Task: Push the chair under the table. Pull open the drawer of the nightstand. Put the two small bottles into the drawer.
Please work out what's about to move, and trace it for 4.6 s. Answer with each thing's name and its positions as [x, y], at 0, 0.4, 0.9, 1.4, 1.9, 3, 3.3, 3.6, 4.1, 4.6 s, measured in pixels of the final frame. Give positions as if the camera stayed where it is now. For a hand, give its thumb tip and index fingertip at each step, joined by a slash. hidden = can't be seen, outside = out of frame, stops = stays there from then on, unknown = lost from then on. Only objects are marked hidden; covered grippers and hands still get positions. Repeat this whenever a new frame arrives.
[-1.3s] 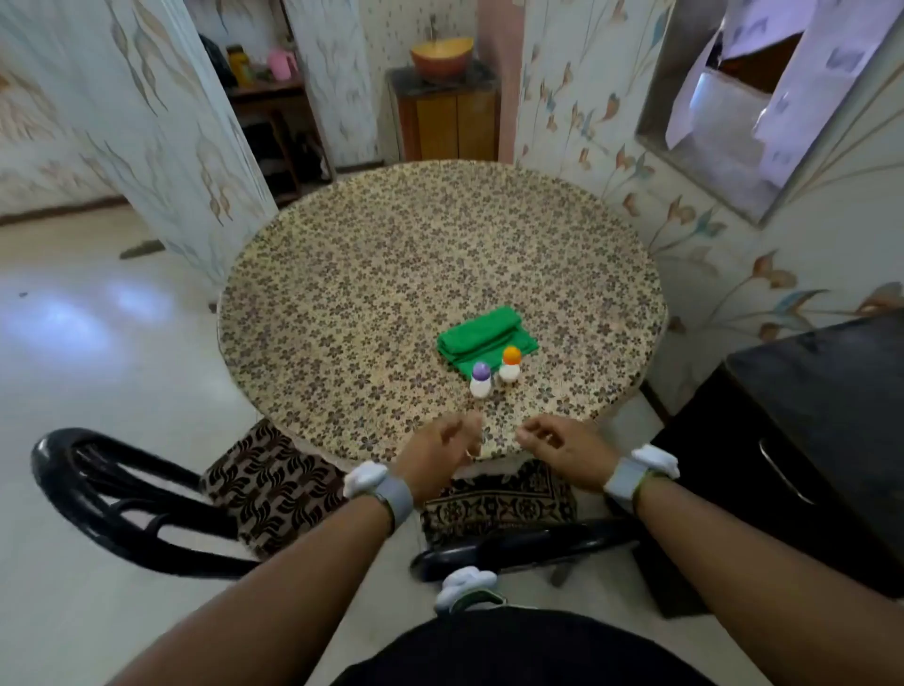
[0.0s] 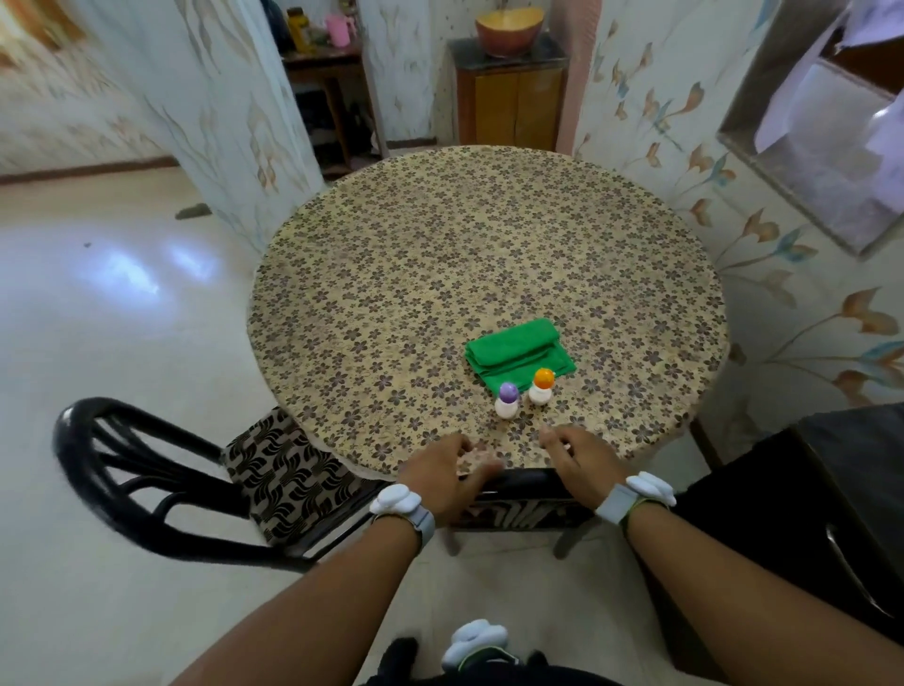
black chair with ornate patterned cushion: [514, 501] [526, 474] stops
black chair with wavy leaf cushion: [233, 484] [233, 484] [180, 457] [193, 412] [224, 406] hidden hidden hidden [248, 353] [248, 353]
dark nightstand drawer: [840, 559] hidden hidden hidden hidden [795, 583] [763, 582] [738, 597] [784, 591] [784, 591]
small white bottle with purple cap: [507, 400] [507, 400] [507, 400] [507, 400] [507, 400] [507, 400] [507, 400] [507, 400] [510, 398] [647, 396]
small white bottle with orange cap: [541, 386] [541, 386] [541, 386] [541, 386] [541, 386] [541, 386] [541, 386] [541, 386] [530, 384] [702, 404]
left hand: [486, 453]/[458, 445] [162, 390]/[154, 402] [89, 459]/[78, 489] [139, 390]/[121, 409] [219, 364]/[182, 334] [821, 602]/[848, 567] [741, 588]/[764, 576] [688, 553]/[704, 546] [524, 401]/[518, 376] [671, 405]/[678, 388]
right hand: [528, 422]/[538, 453] [249, 438]/[270, 451] [98, 542]/[114, 485] [158, 455]/[175, 431] [270, 389]/[286, 393] [814, 586]/[833, 580] [762, 587]/[761, 596] [704, 542]/[698, 557] [525, 382]/[532, 351] [691, 407]/[707, 393]

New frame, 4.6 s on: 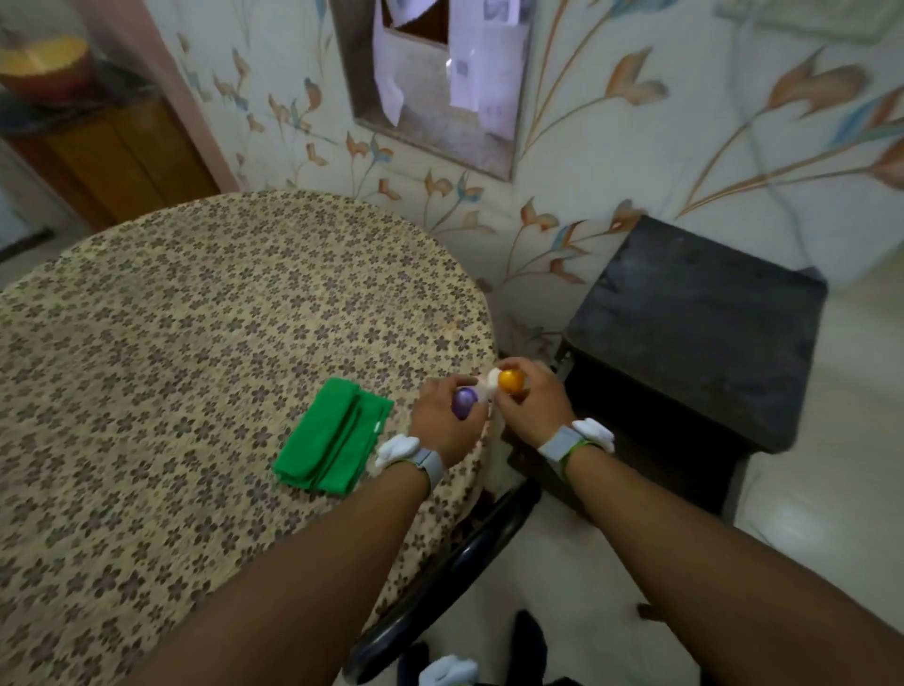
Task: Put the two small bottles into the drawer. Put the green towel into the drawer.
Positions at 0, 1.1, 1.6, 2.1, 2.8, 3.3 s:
dark nightstand drawer: [643, 453] [643, 453] [643, 453] [643, 453] [643, 453] [600, 472]
small white bottle with purple cap: [465, 402] [579, 416] stops
small white bottle with orange cap: [506, 380] [593, 424] [593, 424] [593, 424] hidden hidden
folded green towel: [332, 436] [332, 436] [323, 439] [352, 403] [655, 437] [662, 430]
left hand: [490, 407]/[484, 385] [338, 433]/[335, 446] [301, 451]/[283, 485] [318, 416]/[317, 413] [622, 411]/[597, 394] [618, 449]/[631, 403]
right hand: [503, 395]/[505, 374] [392, 410]/[391, 405] [329, 405]/[349, 377] [367, 375]/[386, 365] [690, 455]/[717, 446] [661, 490]/[678, 447]

